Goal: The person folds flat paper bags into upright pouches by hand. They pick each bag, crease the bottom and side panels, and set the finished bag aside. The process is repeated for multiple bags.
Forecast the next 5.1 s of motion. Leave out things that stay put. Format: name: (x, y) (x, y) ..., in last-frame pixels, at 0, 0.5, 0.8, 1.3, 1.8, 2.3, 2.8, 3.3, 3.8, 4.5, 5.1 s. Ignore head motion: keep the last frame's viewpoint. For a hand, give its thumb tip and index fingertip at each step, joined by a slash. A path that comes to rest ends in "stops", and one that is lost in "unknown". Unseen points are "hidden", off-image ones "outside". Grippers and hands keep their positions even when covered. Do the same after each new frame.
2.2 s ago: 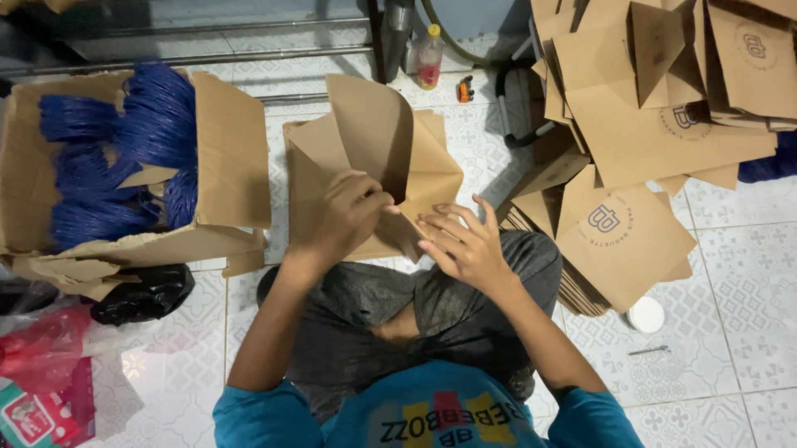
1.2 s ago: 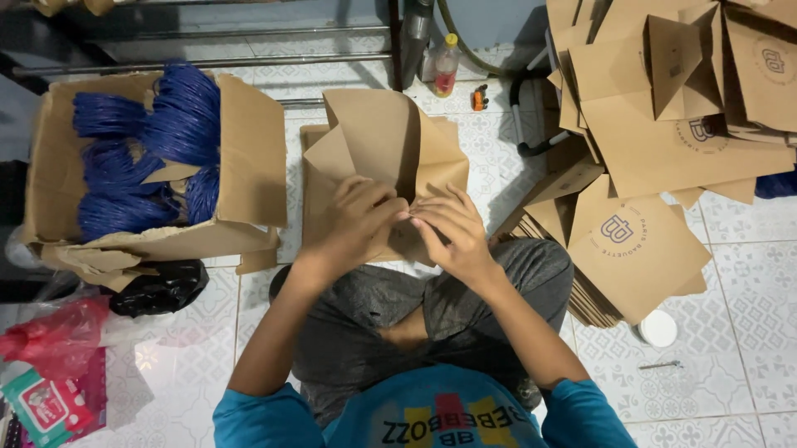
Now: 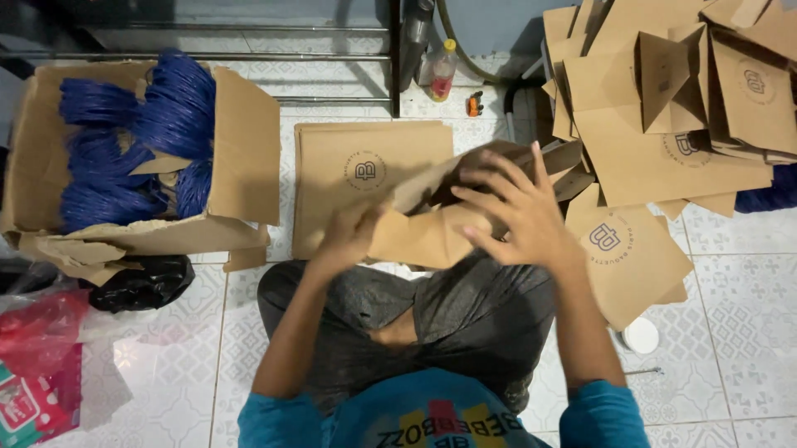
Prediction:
brown paper bag with logo: (451, 209) (454, 174) (451, 167) (453, 169) (456, 175) (438, 172) (451, 167) (448, 171) (430, 181) (428, 171) (447, 165)
left hand: (384, 204)/(390, 212) (446, 229)/(445, 208) (436, 217)/(439, 205) (424, 217)/(424, 213) (428, 224)/(433, 219) (376, 168)/(356, 137) (436, 199)/(428, 191) (421, 227)/(403, 198) (401, 202)/(392, 178) (423, 213)/(415, 190) (424, 206)/(421, 200)
right hand: (463, 229)/(454, 194) (468, 222)/(463, 210) (466, 218)/(460, 208) (461, 216)/(466, 215) (471, 220)/(501, 231) (491, 207)/(492, 213) (456, 208)/(464, 194) (462, 229)/(451, 215) (468, 209)/(472, 189) (470, 207)/(473, 196) (470, 203)/(468, 200)

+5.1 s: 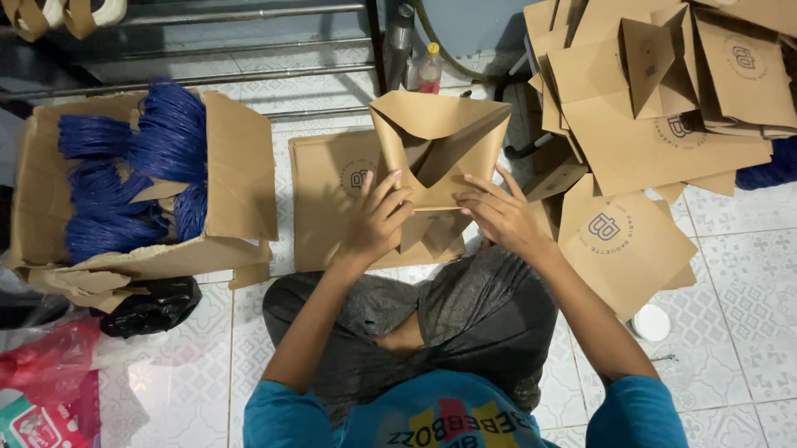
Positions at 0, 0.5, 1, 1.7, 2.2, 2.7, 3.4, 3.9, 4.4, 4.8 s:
brown paper bag with logo: (436, 168) (432, 170) (410, 170) (424, 165) (420, 167) (407, 166) (424, 189) (434, 166) (432, 154) (448, 170)
left hand: (417, 211)/(412, 205) (417, 212)/(420, 212) (409, 228)/(396, 228) (390, 201)/(408, 192) (413, 207)/(412, 202) (401, 197)/(394, 195) (365, 183)/(364, 166) (435, 223)/(434, 209) (414, 219)/(418, 212) (423, 227)/(428, 227)
right hand: (461, 205)/(459, 202) (451, 210)/(451, 206) (462, 210)/(454, 205) (446, 206)/(444, 193) (415, 207)/(413, 204) (449, 211)/(444, 206) (458, 236)/(452, 196) (455, 223)/(452, 210) (458, 208)/(471, 208) (431, 223)/(443, 227)

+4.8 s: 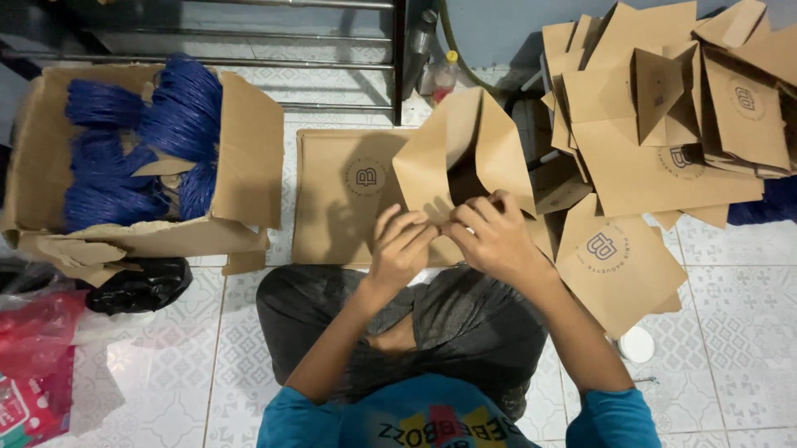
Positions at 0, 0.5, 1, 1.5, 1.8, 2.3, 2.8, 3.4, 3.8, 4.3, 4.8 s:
brown paper bag with logo: (463, 174) (459, 172) (438, 202) (382, 238) (382, 243) (389, 243) (408, 238) (403, 260) (410, 244) (426, 245) (424, 241)
left hand: (433, 228)/(437, 229) (438, 249)/(416, 213) (443, 260)/(423, 198) (446, 265)/(439, 199) (445, 268)/(439, 200) (439, 267)/(438, 204) (433, 258)/(449, 217) (431, 246)/(440, 235) (427, 239)/(443, 227) (431, 251)/(444, 243) (420, 232)/(427, 227)
right hand: (444, 224)/(455, 229) (499, 232)/(499, 229) (486, 262)/(499, 221) (457, 236)/(460, 226) (458, 243)/(459, 234) (444, 271)/(459, 241) (450, 255)/(447, 232) (453, 249)/(453, 243) (455, 250)/(458, 218) (465, 248)/(466, 236) (470, 248)/(479, 243)

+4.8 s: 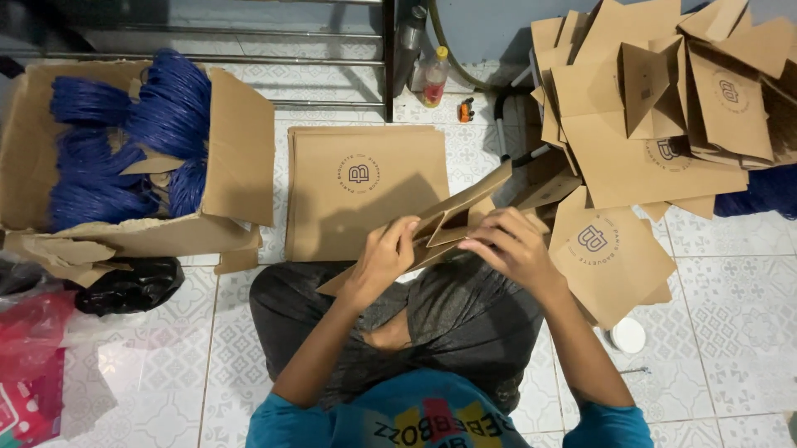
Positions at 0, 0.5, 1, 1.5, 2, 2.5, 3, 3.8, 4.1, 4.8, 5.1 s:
brown paper bag with logo: (417, 234) (421, 237) (423, 246) (405, 222) (410, 166) (373, 218) (375, 220) (379, 239) (391, 249) (396, 137) (376, 199)
left hand: (414, 225)/(421, 220) (429, 242)/(440, 241) (443, 241)/(447, 241) (425, 220)/(430, 221) (402, 284)/(415, 224) (393, 241)/(398, 199) (397, 242)/(416, 191) (402, 235)/(421, 200) (431, 241)/(437, 215) (370, 210)/(346, 184) (353, 240)/(347, 220)
right hand: (463, 240)/(471, 235) (459, 234)/(465, 228) (455, 239)/(459, 235) (451, 231)/(457, 232) (497, 168)/(495, 164) (525, 164)/(494, 164) (429, 223)/(427, 215) (426, 241)/(439, 194) (435, 238)/(431, 228) (455, 192)/(466, 179) (418, 237)/(429, 206)

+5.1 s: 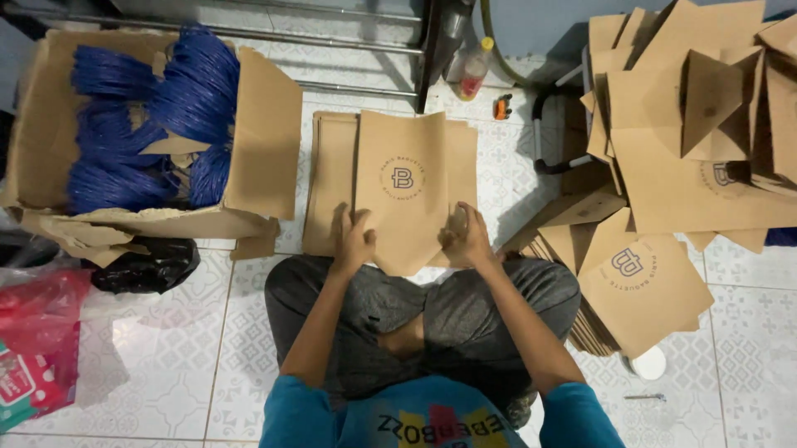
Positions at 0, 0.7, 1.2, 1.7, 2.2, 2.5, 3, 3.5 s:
left hand: (375, 231)/(370, 209) (364, 223)/(368, 213) (368, 199)/(369, 185) (378, 218)/(388, 192) (388, 214)/(383, 193) (405, 214)/(384, 196) (379, 203)/(383, 188) (382, 225)/(388, 217)
right hand: (444, 234)/(458, 202) (433, 221)/(432, 215) (425, 192)/(425, 182) (433, 221)/(423, 192) (401, 211)/(408, 188) (425, 205)/(427, 180) (417, 199)/(417, 195) (391, 220)/(382, 200)

